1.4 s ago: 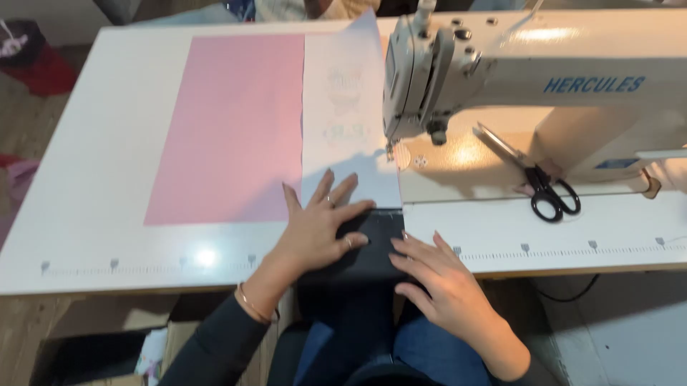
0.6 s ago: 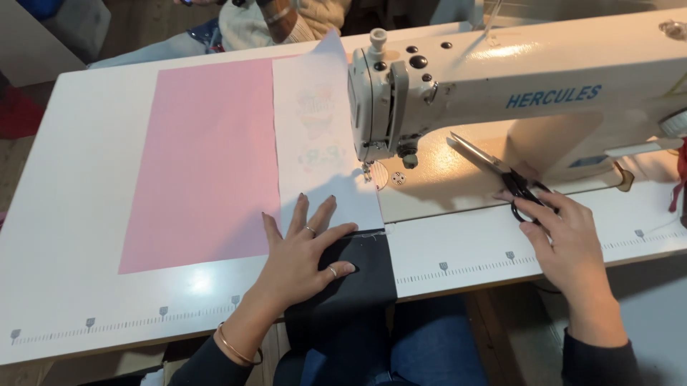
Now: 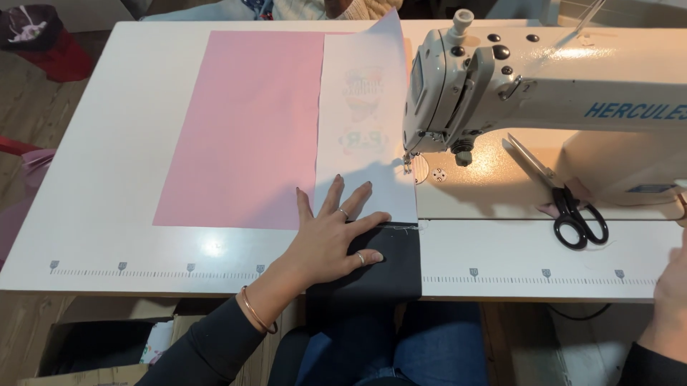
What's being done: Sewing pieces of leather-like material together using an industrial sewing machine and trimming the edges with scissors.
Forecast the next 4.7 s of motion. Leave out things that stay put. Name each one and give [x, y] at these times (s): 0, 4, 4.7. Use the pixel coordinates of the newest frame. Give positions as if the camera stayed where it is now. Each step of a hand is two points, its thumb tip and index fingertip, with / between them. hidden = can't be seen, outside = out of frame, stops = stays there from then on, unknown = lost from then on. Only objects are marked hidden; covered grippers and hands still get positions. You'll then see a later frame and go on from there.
pink, white and black leather-like panel: [320, 161] [336, 121] [335, 120]
black-handled scissors: [560, 195] [560, 195] [610, 223]
left hand: [384, 256]/[384, 217] [406, 195]/[396, 176] [404, 182]/[405, 177]
right hand: [684, 225]/[663, 219] [638, 248]/[644, 221] [628, 260]/[619, 207]

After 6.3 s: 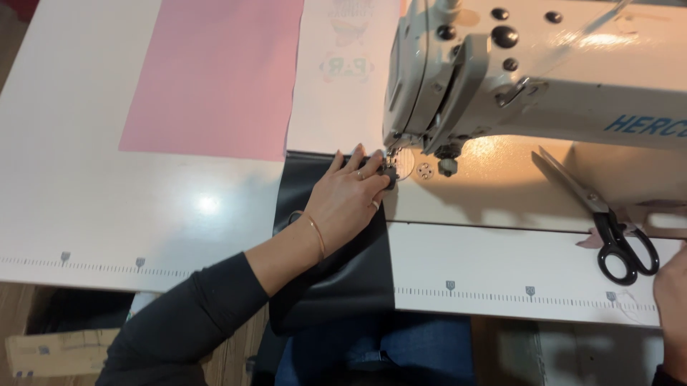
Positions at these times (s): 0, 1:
right hand: [685, 250]/[684, 254] [675, 261]/[676, 229]

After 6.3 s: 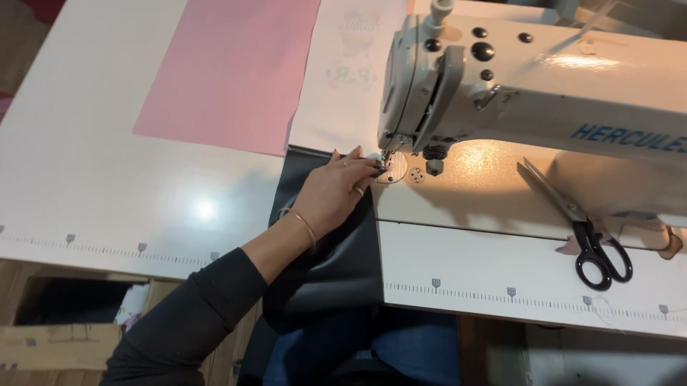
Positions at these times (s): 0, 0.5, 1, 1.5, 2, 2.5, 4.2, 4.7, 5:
pink, white and black leather-like panel: [298, 109] [296, 107] [298, 107] [297, 108] [297, 108] [294, 108] [267, 217] [262, 205] [240, 187]
black-handled scissors: [581, 226] [587, 235] [605, 266] [477, 192] [464, 183] [536, 176] [542, 198] stops
left hand: [369, 182]/[375, 172] [371, 188]/[375, 183] [366, 184]/[378, 176] [369, 186]/[378, 181] [367, 186]/[380, 180] [301, 117]/[289, 80] [280, 88]/[292, 87] [278, 83]/[299, 80] [368, 191]/[362, 168]

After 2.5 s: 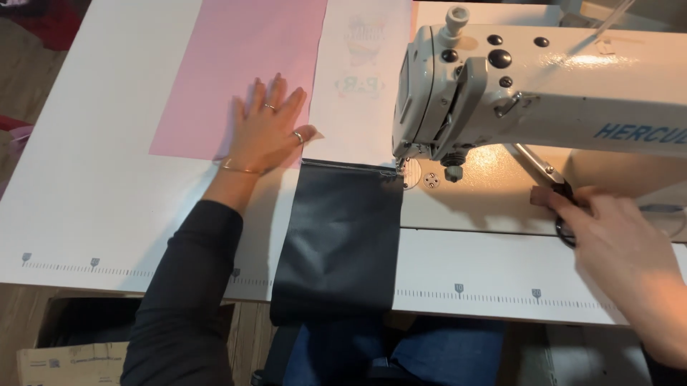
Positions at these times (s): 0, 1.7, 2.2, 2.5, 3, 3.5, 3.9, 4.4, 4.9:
pink, white and black leather-like panel: [312, 123] [288, 231] [281, 219] [265, 203] [268, 231] [268, 234] [269, 214] [271, 217] [275, 218]
black-handled scissors: [559, 188] [564, 208] stops
left hand: [320, 132]/[307, 97] [300, 106]/[312, 104] [296, 100]/[317, 96] [390, 205]/[383, 182] [379, 246]/[384, 190] [407, 252]/[384, 189] stops

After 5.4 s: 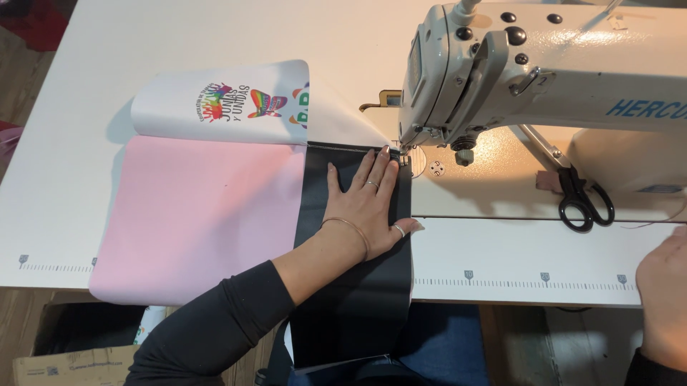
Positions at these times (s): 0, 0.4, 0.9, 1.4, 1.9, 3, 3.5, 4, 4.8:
pink, white and black leather-like panel: [279, 199] [280, 203] [279, 207] [277, 206] [263, 239] [265, 252] [267, 252] [274, 264] [272, 261]
left hand: [417, 221]/[389, 162] [419, 226]/[390, 165] [419, 222]/[387, 164] [291, 362]/[308, 340] outside/[306, 385] outside/[312, 378] outside/[305, 356] outside/[303, 367] [410, 221]/[382, 165]
right hand: [674, 240]/[672, 240] [666, 226]/[665, 206] [667, 304]/[626, 295] [380, 338]/[369, 326] [407, 354]/[362, 322] outside outside outside outside

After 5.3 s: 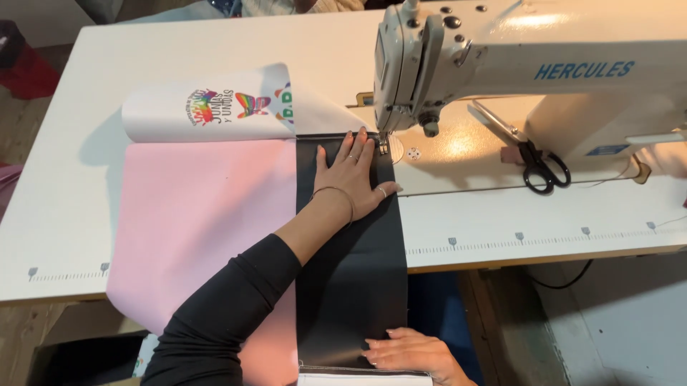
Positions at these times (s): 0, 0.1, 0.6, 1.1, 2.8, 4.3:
pink, white and black leather-like panel: [277, 217] [274, 215] [275, 208] [274, 185] [296, 106] [289, 128]
left hand: [395, 186]/[367, 141] [395, 179]/[364, 136] [360, 115]/[366, 95] [364, 88]/[377, 83] [386, 1]/outside [362, 219]/[383, 196]
right hand: [418, 381]/[375, 371] [413, 381]/[375, 368] [402, 356]/[368, 344] [388, 327]/[369, 324] [391, 190]/[375, 173] [488, 76]/[473, 45]

